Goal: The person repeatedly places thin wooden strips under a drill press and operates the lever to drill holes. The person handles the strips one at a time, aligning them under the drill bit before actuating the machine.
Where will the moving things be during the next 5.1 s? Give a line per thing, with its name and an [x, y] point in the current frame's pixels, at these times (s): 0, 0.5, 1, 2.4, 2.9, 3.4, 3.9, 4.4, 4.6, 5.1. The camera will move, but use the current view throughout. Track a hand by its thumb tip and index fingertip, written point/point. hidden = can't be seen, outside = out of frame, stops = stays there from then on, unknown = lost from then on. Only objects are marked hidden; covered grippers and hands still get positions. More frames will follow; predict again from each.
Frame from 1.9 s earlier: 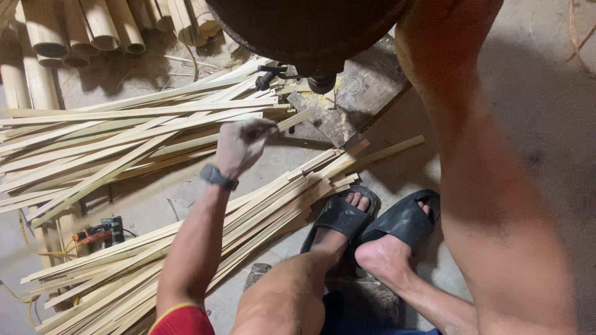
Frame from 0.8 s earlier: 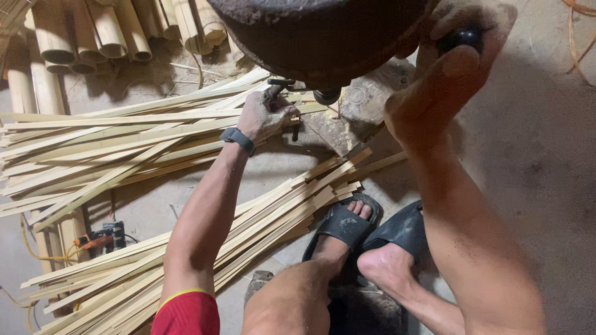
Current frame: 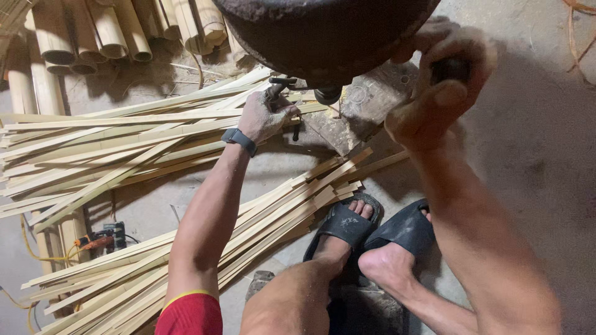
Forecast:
drill press lever with black knob: [450, 70] hidden hidden [457, 40] [444, 66] hidden hidden hidden hidden [441, 9]
thin bamboo strip: [175, 134] [149, 128] [149, 128] hidden hidden hidden hidden hidden hidden hidden
thin bamboo strip: hidden hidden [177, 242] [170, 123] [170, 127] [159, 132] [136, 137] [136, 137] hidden hidden
thin bamboo strip: hidden hidden hidden hidden hidden hidden [180, 245] [173, 182] [172, 156] [176, 136]
left hand: [295, 109]/[292, 84] [248, 122]/[246, 115] [262, 171]/[264, 167] [293, 108]/[297, 101] [291, 114]/[298, 103] [269, 115]/[275, 107] [279, 196]/[276, 191] [277, 140]/[277, 130] [292, 119]/[292, 112] [298, 111]/[298, 105]

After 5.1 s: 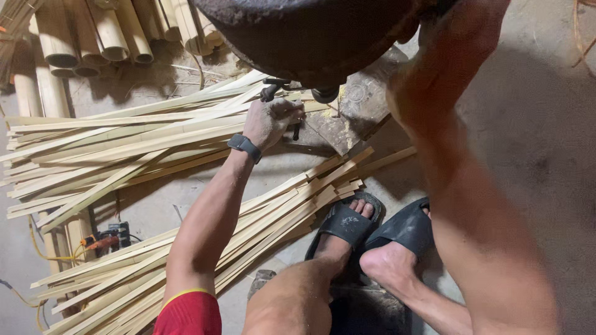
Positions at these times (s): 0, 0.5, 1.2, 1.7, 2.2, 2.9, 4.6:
drill press lever with black knob: [438, 9] [450, 50] hidden hidden hidden hidden hidden
thin bamboo strip: [177, 140] [176, 142] [177, 141] [148, 150] [148, 150] hidden hidden
thin bamboo strip: hidden hidden hidden hidden [176, 211] [174, 137] [151, 138]
left hand: [298, 113]/[298, 107] [297, 114]/[295, 105] [293, 117]/[295, 111] [276, 180]/[270, 172] [265, 166]/[267, 159] [290, 114]/[289, 105] [249, 128]/[244, 114]
right hand: [462, 26]/[446, 6] [452, 77]/[431, 39] unknown

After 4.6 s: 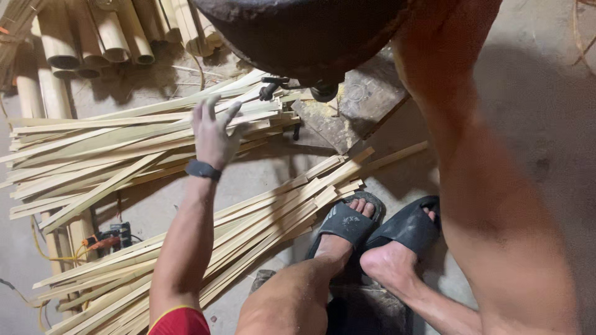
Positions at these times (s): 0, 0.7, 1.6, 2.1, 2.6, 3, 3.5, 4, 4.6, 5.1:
drill press lever with black knob: hidden hidden hidden [449, 33] [438, 59] [437, 66] hidden hidden hidden hidden
thin bamboo strip: hidden [173, 225] [173, 134] [171, 134] [170, 133] [169, 133] [166, 139] [141, 143] stops
thin bamboo strip: hidden hidden hidden hidden hidden hidden hidden hidden [175, 260] [172, 179]
left hand: [247, 127]/[242, 114] [266, 184]/[272, 178] [289, 113]/[294, 105] [288, 111]/[293, 104] [287, 111]/[292, 104] [288, 111]/[293, 104] [284, 116]/[290, 109] [244, 158]/[242, 152] [273, 210]/[274, 209] [285, 147]/[288, 135]

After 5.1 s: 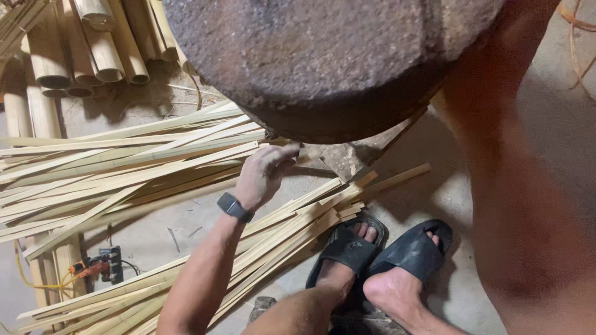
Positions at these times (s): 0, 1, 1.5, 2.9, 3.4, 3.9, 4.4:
drill press lever with black knob: hidden hidden hidden [486, 94] [488, 76] hidden hidden
thin bamboo strip: [168, 200] [173, 211] [176, 166] [172, 153] [170, 154] [138, 153] [138, 153]
left hand: [288, 163]/[291, 151] [267, 198]/[274, 184] [288, 146]/[292, 138] [296, 128]/[297, 124] [299, 129]/[299, 125] [236, 142]/[234, 131] [288, 208]/[289, 203]

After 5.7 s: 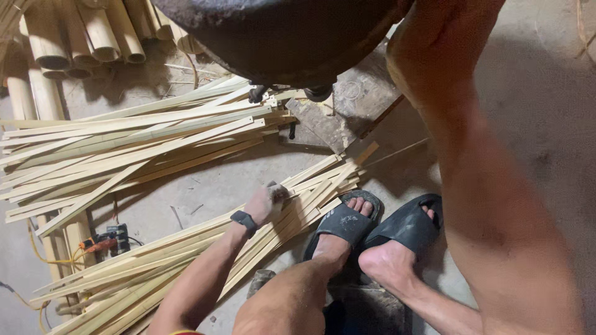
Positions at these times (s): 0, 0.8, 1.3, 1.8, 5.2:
thin bamboo strip: [191, 244] [199, 238] [167, 168] [170, 139] [144, 142]
left hand: [288, 203]/[291, 197] [282, 183]/[286, 171] [268, 145]/[272, 132] [280, 120]/[284, 110] [281, 143]/[281, 125]

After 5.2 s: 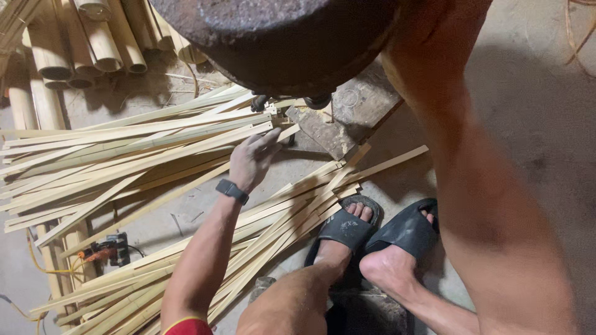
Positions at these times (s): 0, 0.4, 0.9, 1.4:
thin bamboo strip: [177, 194] [177, 175] [178, 144] [176, 144]
left hand: [281, 147]/[280, 129] [285, 133]/[291, 125] [290, 119]/[290, 108] [288, 120]/[288, 99]

